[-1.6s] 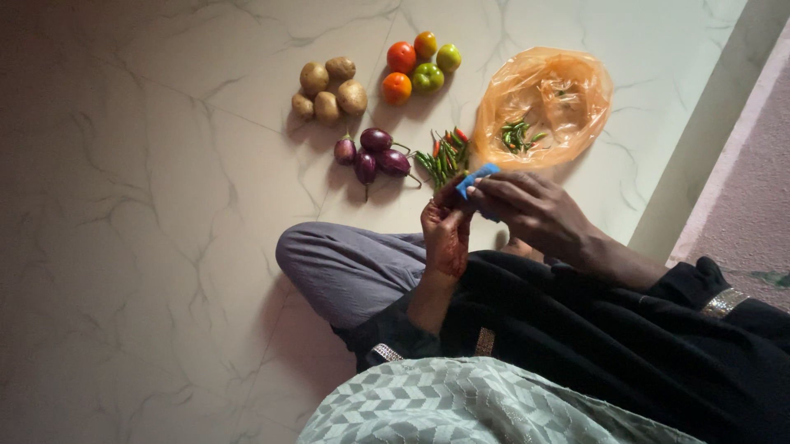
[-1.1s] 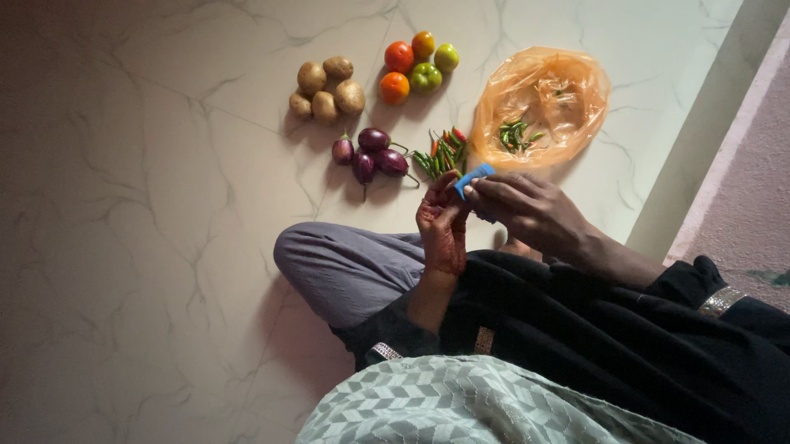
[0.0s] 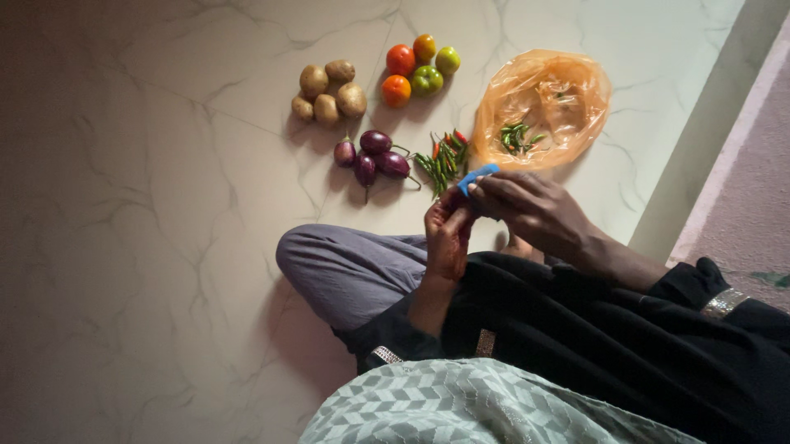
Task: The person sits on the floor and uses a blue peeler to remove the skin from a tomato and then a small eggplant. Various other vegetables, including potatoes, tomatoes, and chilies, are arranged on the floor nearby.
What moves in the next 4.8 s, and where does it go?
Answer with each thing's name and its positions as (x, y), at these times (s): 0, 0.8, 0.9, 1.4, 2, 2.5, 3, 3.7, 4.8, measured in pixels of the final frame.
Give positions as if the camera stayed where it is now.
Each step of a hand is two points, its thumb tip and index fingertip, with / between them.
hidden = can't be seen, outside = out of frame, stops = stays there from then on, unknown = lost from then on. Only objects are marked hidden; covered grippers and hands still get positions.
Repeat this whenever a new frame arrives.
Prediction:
green chili: hidden hidden hidden (450, 196) (449, 191) hidden hidden hidden (432, 164)
left hand: (470, 204)/(471, 182) (478, 205)/(476, 187) (471, 204)/(468, 183) (465, 204)/(457, 174) (463, 201)/(455, 173) (466, 201)/(463, 179) (472, 205)/(466, 183) (477, 207)/(476, 191) (437, 172)/(434, 155)

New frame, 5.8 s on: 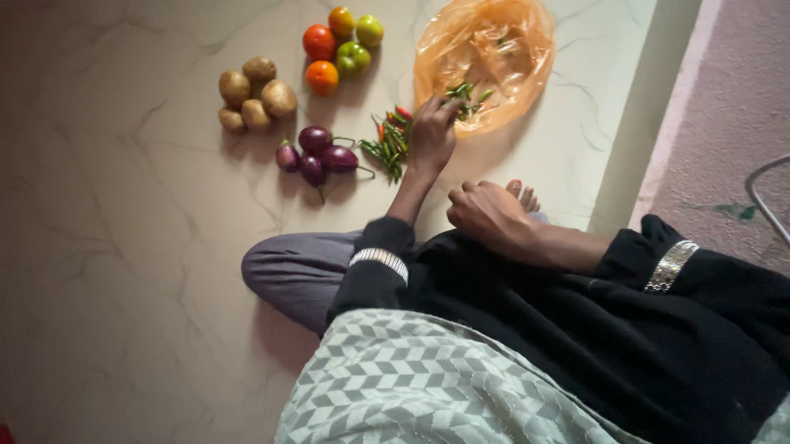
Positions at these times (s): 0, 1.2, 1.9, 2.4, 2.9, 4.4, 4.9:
small blue peeler: hidden (419, 207) (357, 231) stops
yellowish-green chili: (454, 101) (422, 179) hidden hidden hidden hidden hidden
left hand: (453, 116)/(461, 100) (430, 201)/(423, 178) (392, 235)/(386, 214) (393, 238)/(381, 214) (393, 244)/(380, 216) (390, 236)/(381, 214) (393, 235)/(392, 221)
right hand: (470, 211)/(479, 207) (456, 228)/(420, 215) (407, 247)/(359, 234) (406, 250)/(361, 235) (403, 250)/(361, 237) (399, 253)/(361, 238) (404, 246)/(366, 230)

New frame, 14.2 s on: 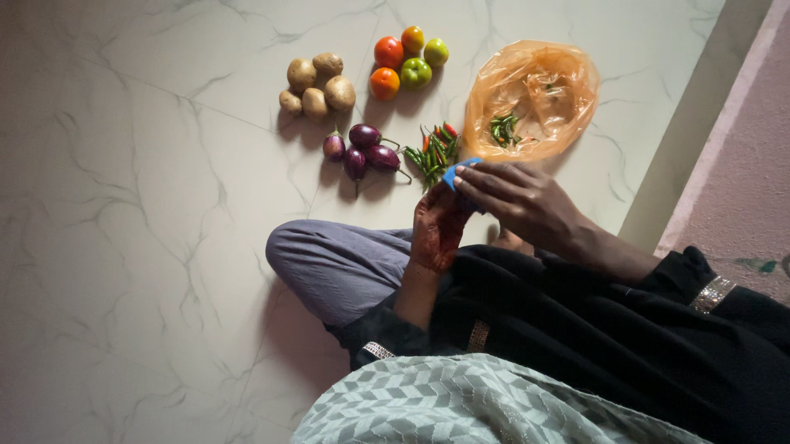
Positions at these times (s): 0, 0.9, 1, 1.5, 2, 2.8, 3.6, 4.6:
left hand: (448, 195)/(452, 176) (447, 193)/(444, 172) (445, 191)/(445, 175) (453, 197)/(452, 177) (454, 195)/(456, 177) (459, 199)/(460, 179) (435, 190)/(438, 184) (449, 190)/(445, 178)

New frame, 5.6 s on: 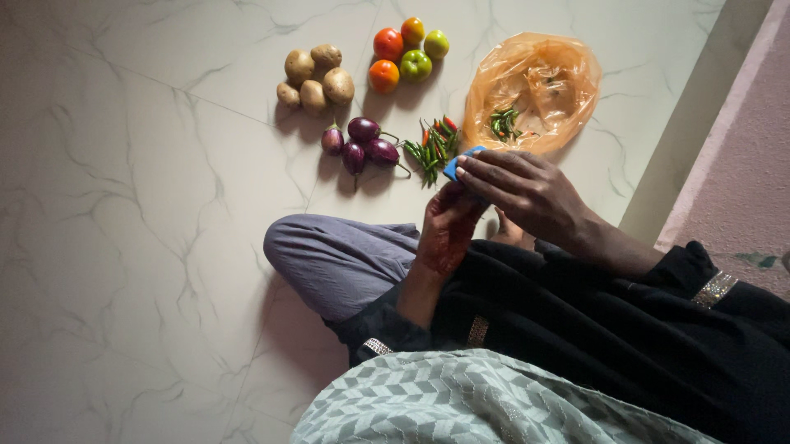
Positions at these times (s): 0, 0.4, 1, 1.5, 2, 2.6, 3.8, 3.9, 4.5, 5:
left hand: (465, 198)/(464, 180) (462, 195)/(462, 171) (468, 202)/(466, 176) (466, 198)/(466, 173) (463, 190)/(469, 173) (465, 197)/(464, 171) (448, 189)/(449, 167) (454, 193)/(455, 170) (453, 193)/(462, 172) (444, 185)/(453, 168)

